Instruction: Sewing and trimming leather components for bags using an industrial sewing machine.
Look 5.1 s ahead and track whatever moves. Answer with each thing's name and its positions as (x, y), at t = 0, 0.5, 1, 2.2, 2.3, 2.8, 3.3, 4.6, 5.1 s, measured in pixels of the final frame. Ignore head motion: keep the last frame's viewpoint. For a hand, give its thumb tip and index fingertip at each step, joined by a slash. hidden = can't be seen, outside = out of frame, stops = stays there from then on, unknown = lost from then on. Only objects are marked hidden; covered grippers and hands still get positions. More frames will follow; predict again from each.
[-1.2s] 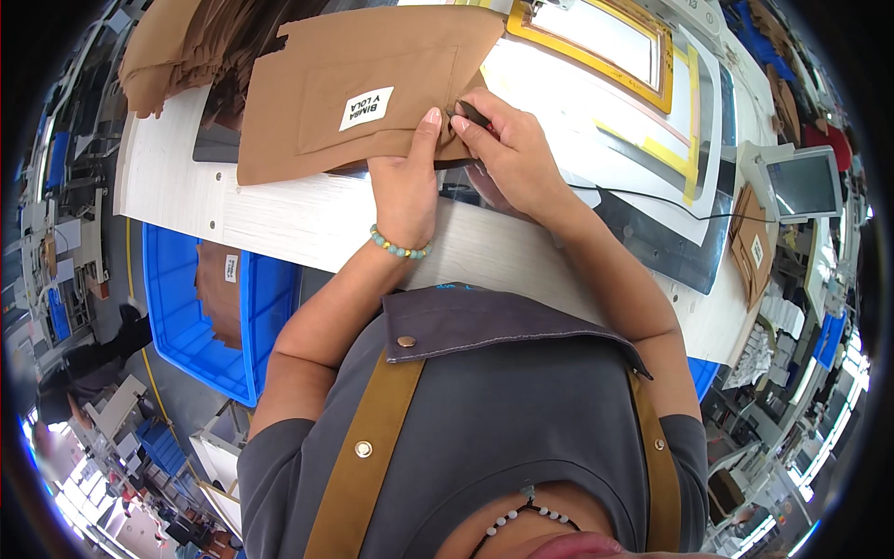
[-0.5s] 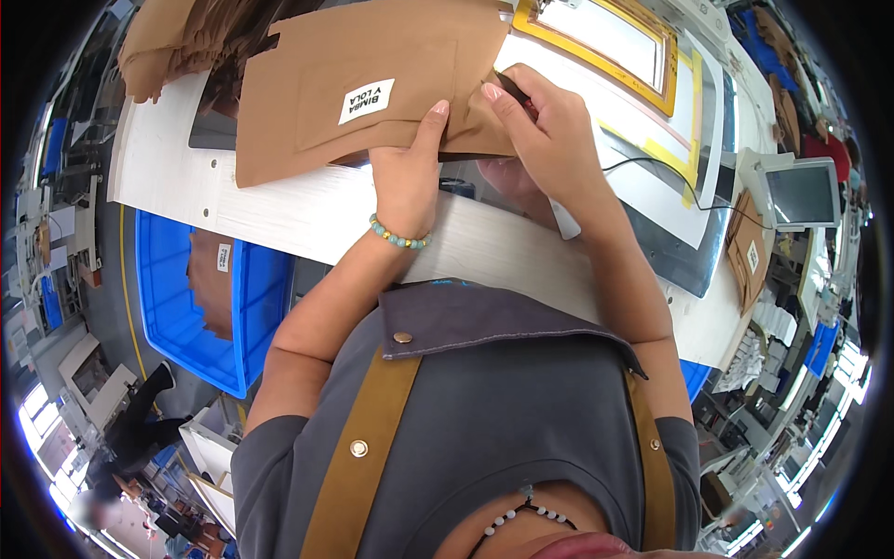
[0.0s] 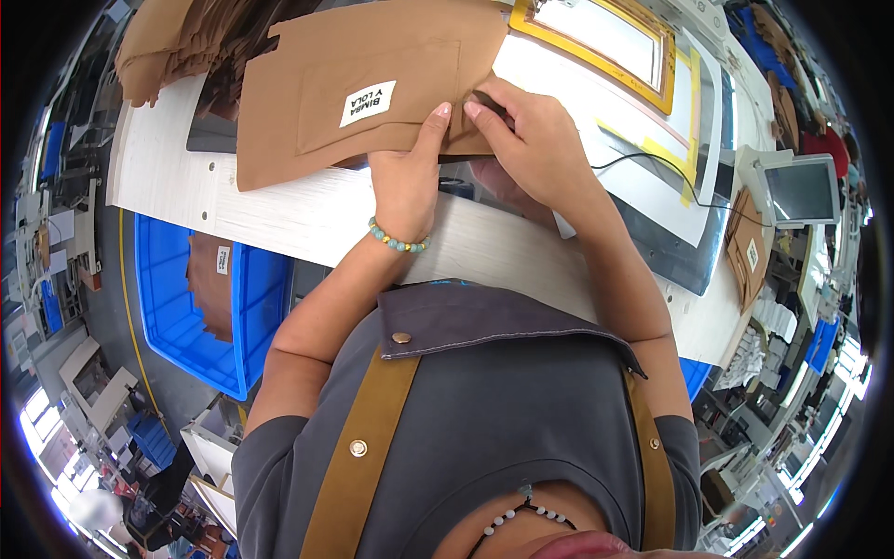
small dark thread snips on a cord: (489, 105) (485, 122) (477, 115) (491, 120) (486, 120) (455, 169) (449, 183) (447, 181) (724, 141)
left hand: (444, 111)/(438, 103) (438, 111)/(441, 107) (435, 109)/(441, 108) (419, 112)/(428, 106) (417, 110)/(422, 100) (415, 113)/(412, 99) (414, 120)/(407, 106) (408, 116)/(403, 100) (417, 117)/(404, 92)
right hand: (471, 108)/(477, 109) (457, 127)/(482, 126) (459, 126)/(482, 120) (468, 142)/(477, 127) (464, 135)/(471, 120) (446, 179)/(454, 155) (457, 190)/(448, 173) (455, 190)/(448, 172) (701, 133)/(711, 134)

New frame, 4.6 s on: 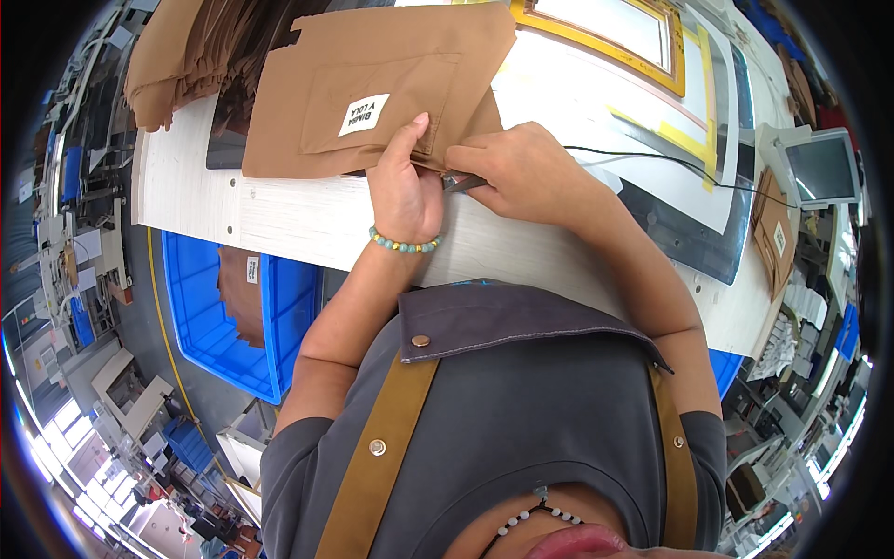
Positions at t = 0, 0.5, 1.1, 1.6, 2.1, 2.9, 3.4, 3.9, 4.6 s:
brown bag panel with pocket and white label: (374, 92) (376, 91) (372, 89) (380, 92) (380, 92) (365, 98) (208, 177) (247, 264) (244, 263)
small dark thread snips on a cord: (464, 182) (741, 120) (752, 136) (746, 154) (752, 171) hidden hidden hidden hidden
left hand: (418, 120)/(413, 104) (427, 119)/(412, 96) (405, 111)/(410, 93) (416, 201)/(439, 200) (436, 95)/(434, 38) (268, 156)/(248, 161) (142, 271)/(135, 265) (242, 314)/(241, 312) (230, 304)/(233, 314)
right hand: (473, 190)/(463, 172) (717, 113)/(728, 113) (732, 121)/(739, 110) (747, 128)/(750, 125) (747, 167)/(752, 162) (574, 155)/(557, 122) (540, 170)/(515, 138) (533, 162)/(509, 132) (530, 152)/(503, 122)

